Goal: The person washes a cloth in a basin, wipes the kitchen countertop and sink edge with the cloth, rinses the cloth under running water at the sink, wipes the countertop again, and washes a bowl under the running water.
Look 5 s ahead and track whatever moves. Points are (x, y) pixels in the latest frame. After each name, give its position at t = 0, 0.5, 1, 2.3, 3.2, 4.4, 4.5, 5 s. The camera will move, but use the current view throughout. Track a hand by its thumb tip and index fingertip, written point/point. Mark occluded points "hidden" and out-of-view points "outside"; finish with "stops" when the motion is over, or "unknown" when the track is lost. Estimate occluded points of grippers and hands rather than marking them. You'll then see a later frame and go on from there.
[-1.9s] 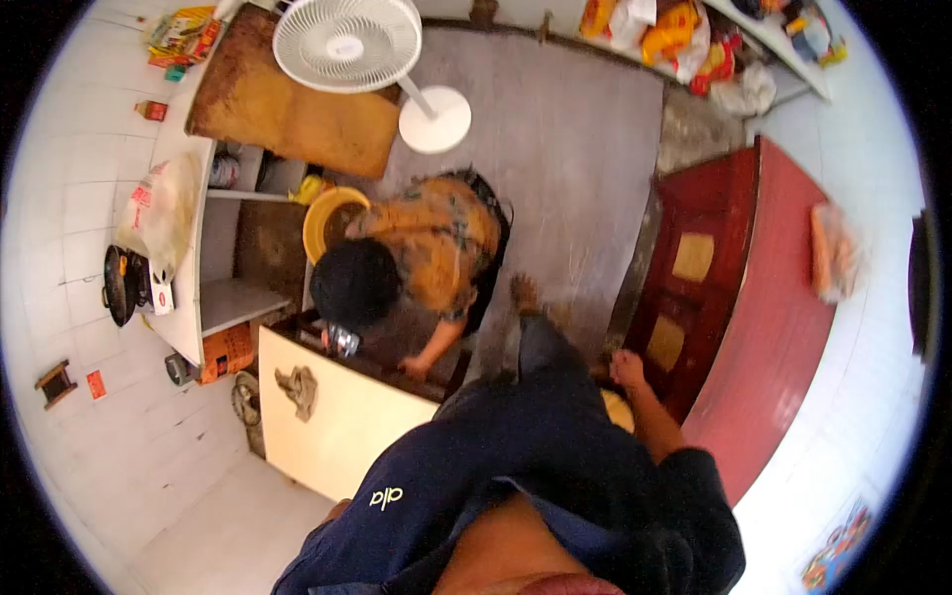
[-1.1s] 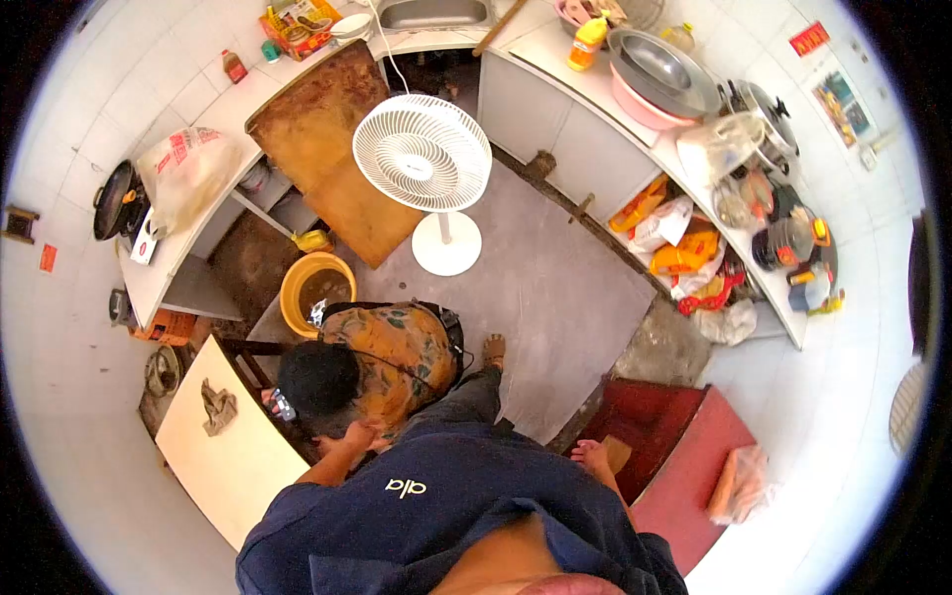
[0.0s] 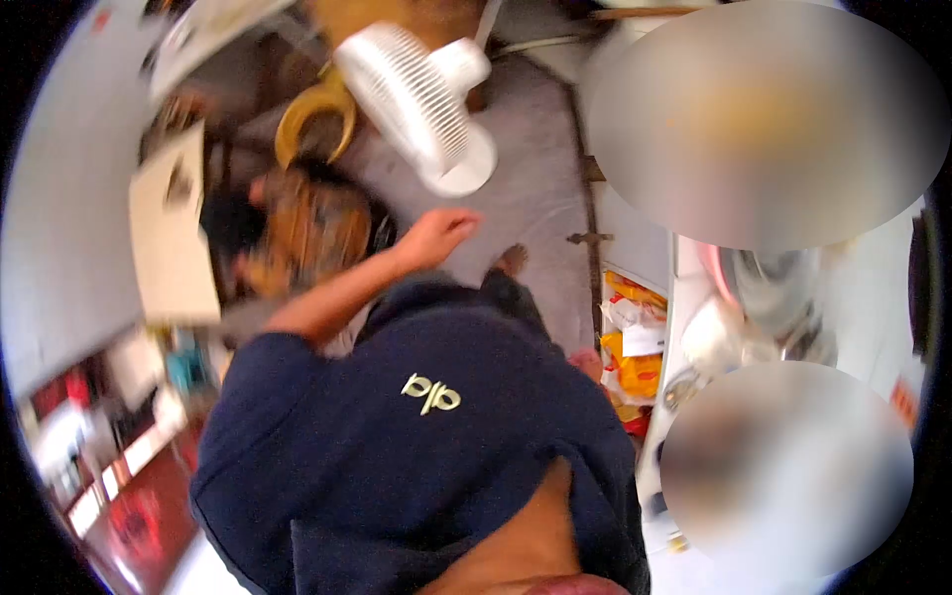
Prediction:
left hand: (471, 228)/(476, 219) (392, 324)/(394, 312) (367, 410)/(366, 400) (373, 416)/(371, 407) (398, 444)/(396, 437) (389, 434)/(388, 426) (388, 437)/(387, 429) (419, 464)/(417, 458)
right hand: (581, 352)/(577, 350) (597, 284)/(591, 286) (504, 283)/(501, 283) (516, 286)/(514, 285) (462, 298)/(463, 298) (489, 278)/(492, 279) (491, 275)/(495, 277) (472, 266)/(475, 266)

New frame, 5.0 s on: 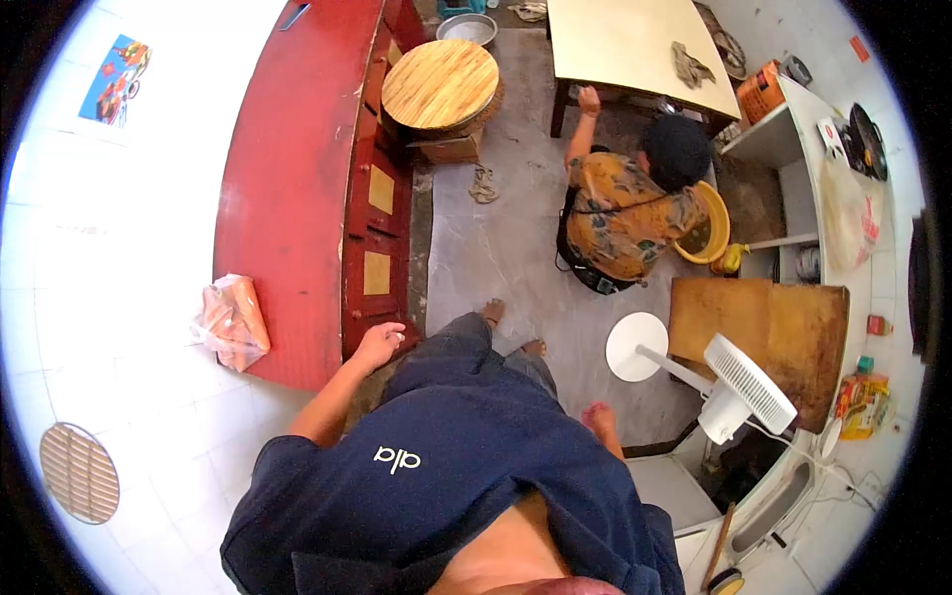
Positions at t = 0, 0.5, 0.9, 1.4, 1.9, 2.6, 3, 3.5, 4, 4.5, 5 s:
grey-beige cleaning cloth: (482, 184) (482, 184) (482, 184) (482, 184) (484, 181) (488, 175) (492, 103) (512, 37) outside outside outside
left hand: (399, 336)/(402, 329) (386, 234)/(391, 230) (368, 136)/(374, 130) (363, 93)/(366, 77) (357, 110)/(353, 96) (358, 108)/(356, 96) (360, 103)/(362, 87) (358, 99)/(360, 81) (355, 95)/(358, 77) (356, 101)/(358, 86) (418, 49)/(407, 45)
right hand: (591, 402)/(587, 403) (578, 331)/(574, 331) (562, 251)/(558, 253) (557, 190)/(555, 189) (488, 191)/(490, 191) (491, 180)/(494, 184) (500, 107)/(500, 107) (525, 19)/(506, 18) outside outside outside

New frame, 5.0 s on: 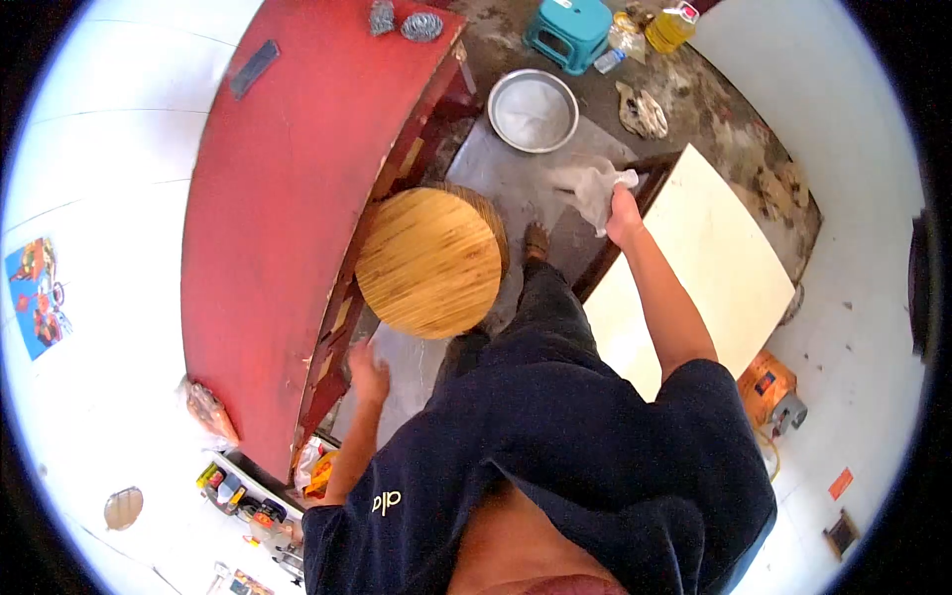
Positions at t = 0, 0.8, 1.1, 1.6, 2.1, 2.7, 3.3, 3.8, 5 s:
grey-beige cleaning cloth: (593, 190) (497, 188) (536, 103) (577, 24) (591, 12) (530, 13) outside (542, 24) (533, 51)
round steel wool scrubber: (422, 25) (422, 25) (422, 25) (422, 25) (415, 30) (317, 99) (328, 103) stops
left hand: (381, 365)/(373, 340) (489, 181)/(503, 175) (507, 106)/(520, 106) (485, 68)/(464, 64) (428, 27)/(397, 33) (318, 98)/(290, 98) (523, 122)/(517, 100) (512, 113)/(512, 117) (553, 107)/(553, 100)
right hand: (614, 177)/(595, 172) (523, 190)/(524, 189) (569, 122)/(551, 98) (590, 63)/(579, 68) (621, 64)/(614, 69) (582, 62)/(581, 65) (548, 85)/(543, 81) (548, 91)/(550, 89) (549, 90)/(537, 98)

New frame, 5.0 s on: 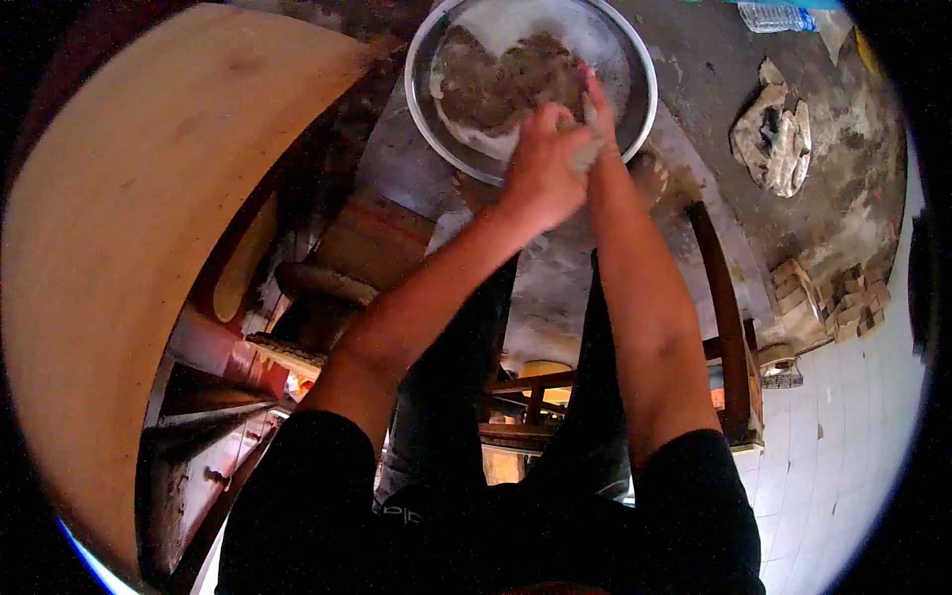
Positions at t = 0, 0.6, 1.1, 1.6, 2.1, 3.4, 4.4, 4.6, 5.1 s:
grey-beige cleaning cloth: (513, 89) (537, 68) (530, 76) (521, 59) (525, 132) (535, 159) outside outside (315, 582)
left hand: (576, 167)/(586, 139) (537, 58)/(524, 62) (533, 119)/(544, 99) (518, 75)/(509, 66) (532, 114)/(546, 86) (502, 131)/(522, 125) outside outside (326, 577)/(318, 561)
right hand: (592, 66)/(551, 65) (550, 75)/(538, 75) (576, 67)/(552, 71) (538, 79)/(523, 80) (481, 144)/(471, 142) (494, 257)/(563, 176) outside outside (306, 594)/(291, 585)

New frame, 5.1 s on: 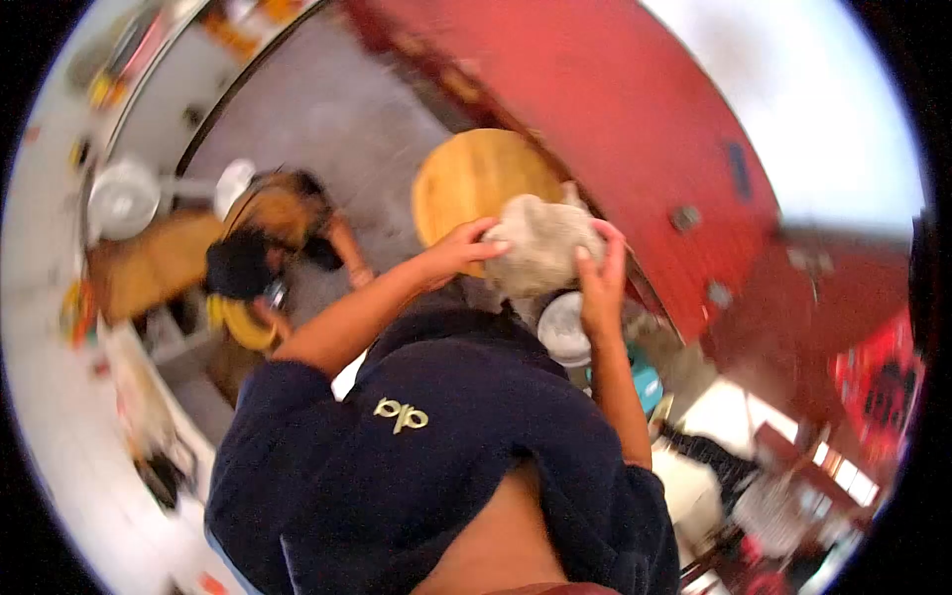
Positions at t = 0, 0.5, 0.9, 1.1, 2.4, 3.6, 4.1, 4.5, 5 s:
grey-beige cleaning cloth: (541, 245) (427, 194) (375, 161) (354, 94) (153, 58) (119, 67) (93, 68) (77, 92) (72, 106)
left hand: (506, 242)/(514, 228) (388, 202)/(390, 204) (317, 166)/(320, 156) (306, 117)/(308, 113) (150, 47)/(153, 46) (99, 106)/(103, 105) (96, 149)/(98, 153) stops
right hand: (576, 252)/(588, 225) (481, 214)/(475, 173) (428, 105)/(425, 104) (374, 44)/(365, 54) (202, 16)/(187, 21) (120, 56)/(117, 64) (94, 54)/(94, 62) (75, 80)/(78, 83) (70, 94)/(73, 98)

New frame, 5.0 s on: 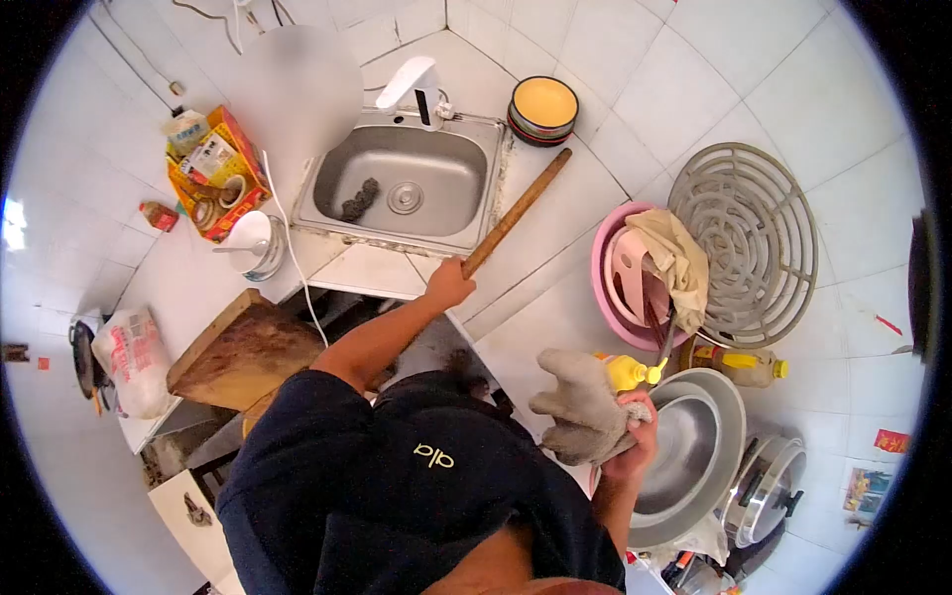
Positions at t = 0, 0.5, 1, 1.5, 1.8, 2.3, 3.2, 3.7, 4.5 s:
grey-beige cleaning cloth: (586, 408) (575, 406) (519, 278) (529, 226) (528, 214) (529, 209) (536, 208) (531, 179) (555, 214)
long wooden rolling pin: (513, 217) (346, 136) outside outside outside outside hidden hidden hidden
left hand: (469, 284)/(462, 269) (368, 217)/(362, 216) outside outside outside outside (411, 32)/(412, 27) (409, 188)/(421, 181) (389, 237)/(398, 232)
right hand: (634, 423)/(621, 401) (620, 415)/(603, 388) (553, 263)/(547, 248) (508, 222)/(527, 199) (505, 213)/(525, 193) (505, 211)/(523, 191) (513, 211)/(527, 186) (515, 167)/(523, 152) (568, 217)/(577, 198)

